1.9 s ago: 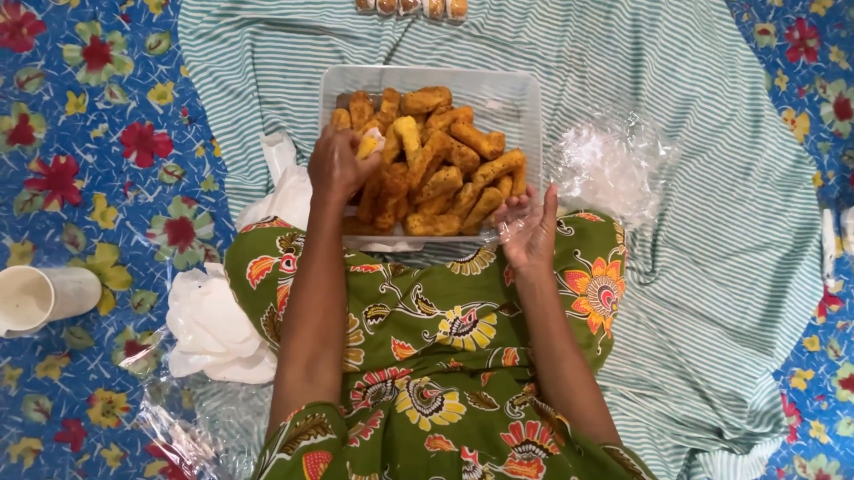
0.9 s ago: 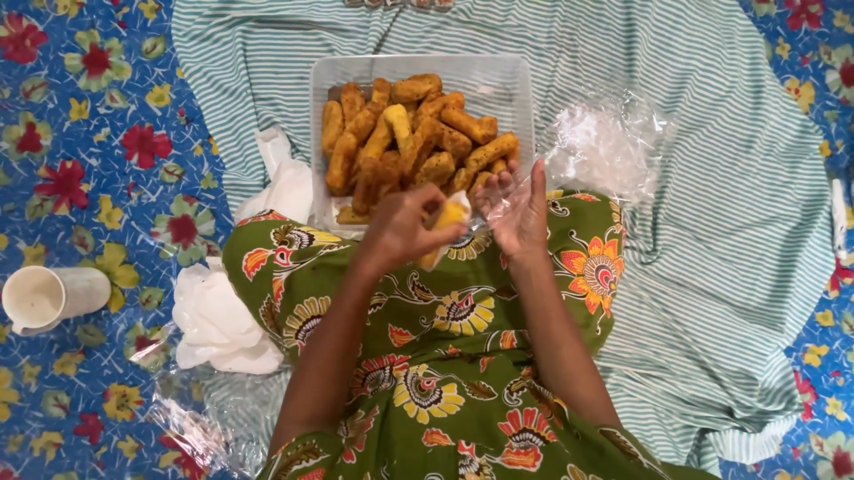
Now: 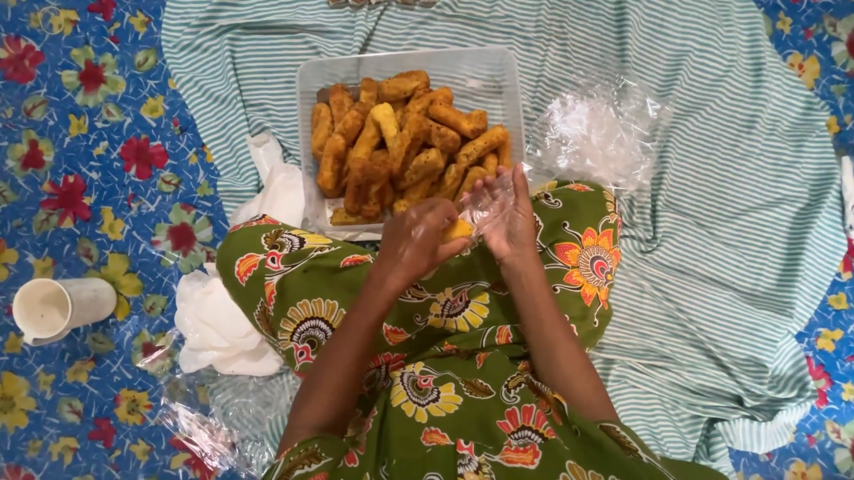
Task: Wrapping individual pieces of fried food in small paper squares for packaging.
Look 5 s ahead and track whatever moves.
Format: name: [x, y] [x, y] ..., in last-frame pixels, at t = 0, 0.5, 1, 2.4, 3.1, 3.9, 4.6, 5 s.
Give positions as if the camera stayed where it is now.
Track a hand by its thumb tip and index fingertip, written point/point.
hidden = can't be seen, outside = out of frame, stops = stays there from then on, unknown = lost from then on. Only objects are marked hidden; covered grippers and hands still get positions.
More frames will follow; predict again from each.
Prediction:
fried food stick in white paper: [456, 229] [454, 223] [470, 213] [465, 195] [441, 184] [463, 184] [457, 178] [471, 174]
small clear plastic bag: [486, 207] [483, 205] [494, 198] [473, 182] [446, 173] [472, 170] stops
left hand: [460, 242]/[450, 220] [457, 234]/[448, 214] [473, 226]/[458, 212] [445, 230]/[437, 212] [432, 224]/[412, 214] [429, 221]/[425, 216] [419, 215]/[422, 220] [424, 218]/[407, 208]
right hand: [524, 169]/[503, 167] [507, 172]/[486, 170] [492, 189]/[480, 176] [459, 197]/[445, 190] [441, 199]/[437, 152] [495, 138]/[488, 120] [473, 157]/[470, 132] [475, 158]/[471, 132]

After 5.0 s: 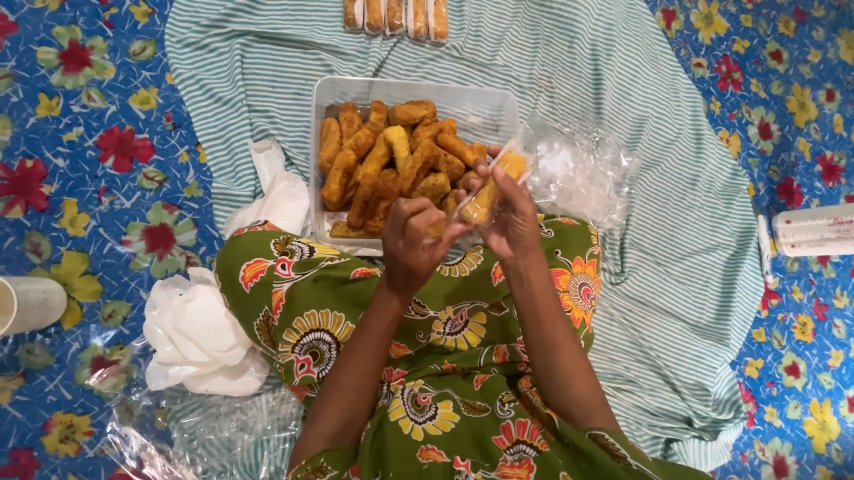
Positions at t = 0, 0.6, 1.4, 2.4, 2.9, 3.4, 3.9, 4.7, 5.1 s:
fried food stick in white paper: [492, 187] [494, 179] [501, 171] [479, 233] [471, 241] [467, 232] [468, 237] [470, 238] [474, 243]
small clear plastic bag: [495, 183] [494, 181] [494, 182] [486, 242] [476, 243] [473, 234] [475, 238] [478, 240] [483, 247]
left hand: [458, 222]/[441, 211] [460, 211]/[454, 210] [467, 202]/[454, 204] [459, 212]/[450, 178] [455, 224]/[454, 223] [444, 215]/[441, 218] [444, 219]/[438, 225] [437, 223]/[426, 228] [451, 250]/[456, 200]
right hand: [500, 172]/[494, 150] [485, 180]/[483, 154] [463, 201]/[474, 170] [487, 274]/[472, 257] [491, 274]/[466, 242] [502, 243]/[495, 233] [503, 242]/[512, 248] [506, 245]/[520, 252] [512, 246]/[527, 252]

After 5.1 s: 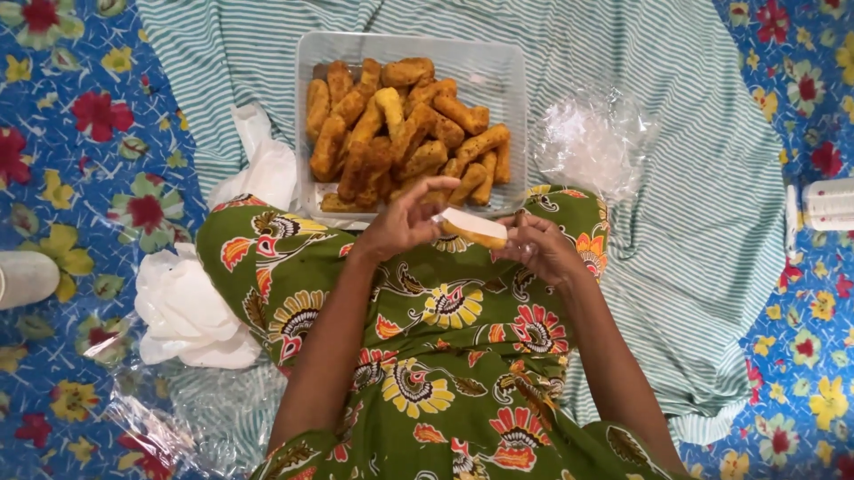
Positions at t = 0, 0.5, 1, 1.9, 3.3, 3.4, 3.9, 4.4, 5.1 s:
fried food stick in white paper: [471, 228] [468, 229] [461, 217] [469, 234] [527, 176] [528, 175] [531, 183] stops
small clear plastic bag: [480, 232] [477, 232] [476, 225] [476, 243] [509, 182] [510, 181] [515, 188] stops
left hand: [445, 237]/[452, 184] [465, 249]/[469, 214] [460, 238]/[459, 203] [463, 254]/[469, 215] [444, 193]/[439, 192] [456, 209]/[450, 199] [482, 237]/[479, 192] [490, 243]/[485, 188] [493, 247]/[495, 195]
right hand: [511, 233]/[527, 238] [511, 228]/[516, 235] [521, 224]/[507, 228] [464, 275]/[460, 208] [526, 195]/[526, 166] [525, 197]/[529, 165] [524, 206]/[530, 173] [525, 205]/[537, 175] [525, 203]/[533, 168]

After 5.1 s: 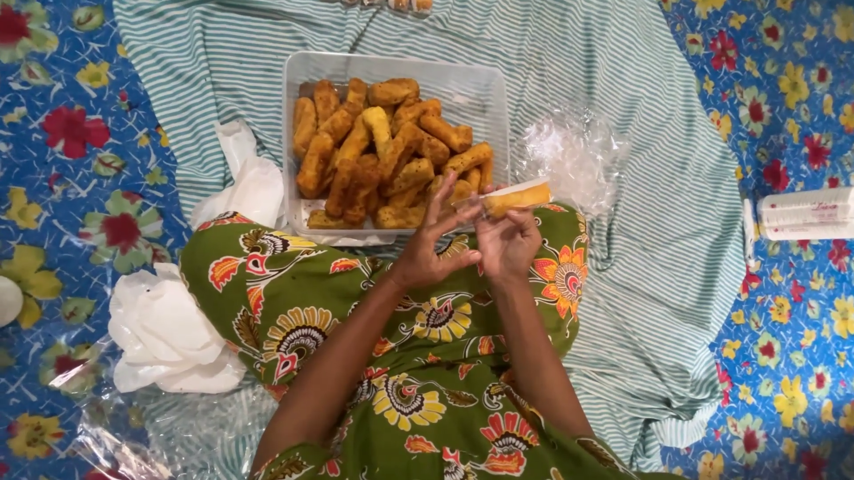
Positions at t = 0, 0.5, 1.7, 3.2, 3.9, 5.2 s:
fried food stick in white paper: [515, 197] [514, 197] [513, 198] [504, 199] [498, 198] [511, 194]
small clear plastic bag: [506, 200] [505, 200] [502, 202] [497, 201] [489, 202] [500, 199]
left hand: [483, 256]/[483, 206] [484, 259]/[482, 202] [484, 261]/[485, 211] [465, 223]/[467, 207] [462, 218]/[464, 219] [455, 221]/[447, 234]
right hand: [509, 214]/[515, 180] [509, 210]/[515, 187] [495, 226]/[503, 184] [464, 222]/[504, 200] [462, 220]/[495, 198] [471, 216]/[512, 192]

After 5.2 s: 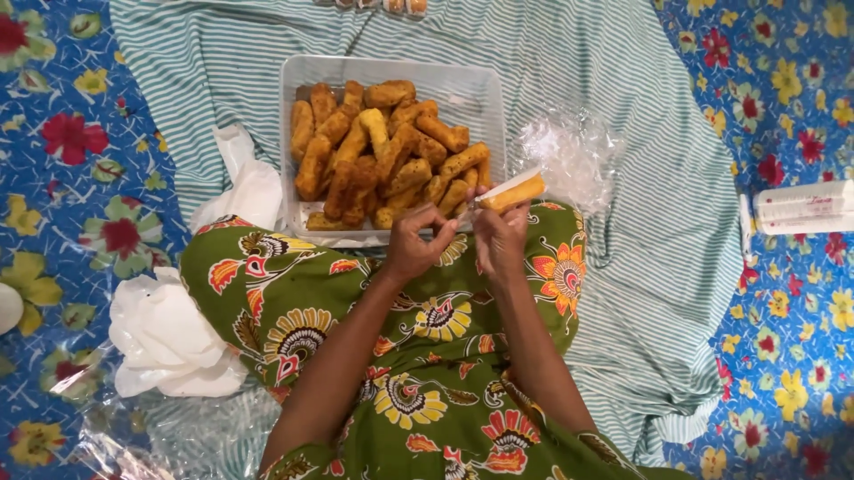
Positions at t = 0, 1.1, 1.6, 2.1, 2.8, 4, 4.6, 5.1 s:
fried food stick in white paper: [511, 192] [502, 200] [487, 203] [492, 198] [490, 201] [472, 201] stops
small clear plastic bag: [500, 197] [495, 204] [482, 210] [486, 209] [483, 212] [468, 212] stops
left hand: [456, 221]/[447, 234] [447, 216]/[441, 228] [441, 207]/[438, 195] [439, 208]/[437, 199] [388, 193]/[396, 185] [253, 134]/[250, 113] [256, 138]/[245, 138] [250, 143]/[244, 144]
right hand: [472, 215]/[513, 190] [465, 227]/[511, 193] [464, 237]/[490, 200] [475, 232]/[489, 192] [471, 234]/[484, 195] [463, 232]/[468, 196] stops

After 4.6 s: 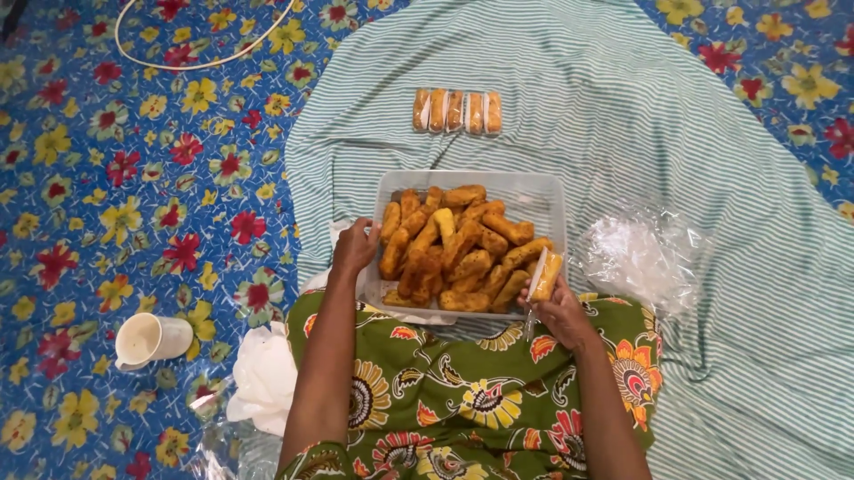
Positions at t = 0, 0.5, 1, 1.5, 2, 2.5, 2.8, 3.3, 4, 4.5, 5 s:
left hand: [377, 226]/[372, 226] [373, 229]/[370, 230] [372, 232]/[369, 237] [371, 229]/[368, 234] [372, 229]/[370, 229] [374, 229]/[372, 227] [375, 228]/[373, 230] [375, 228]/[372, 232] [376, 231]/[373, 237] [374, 233]/[371, 227] [432, 230]/[419, 212]

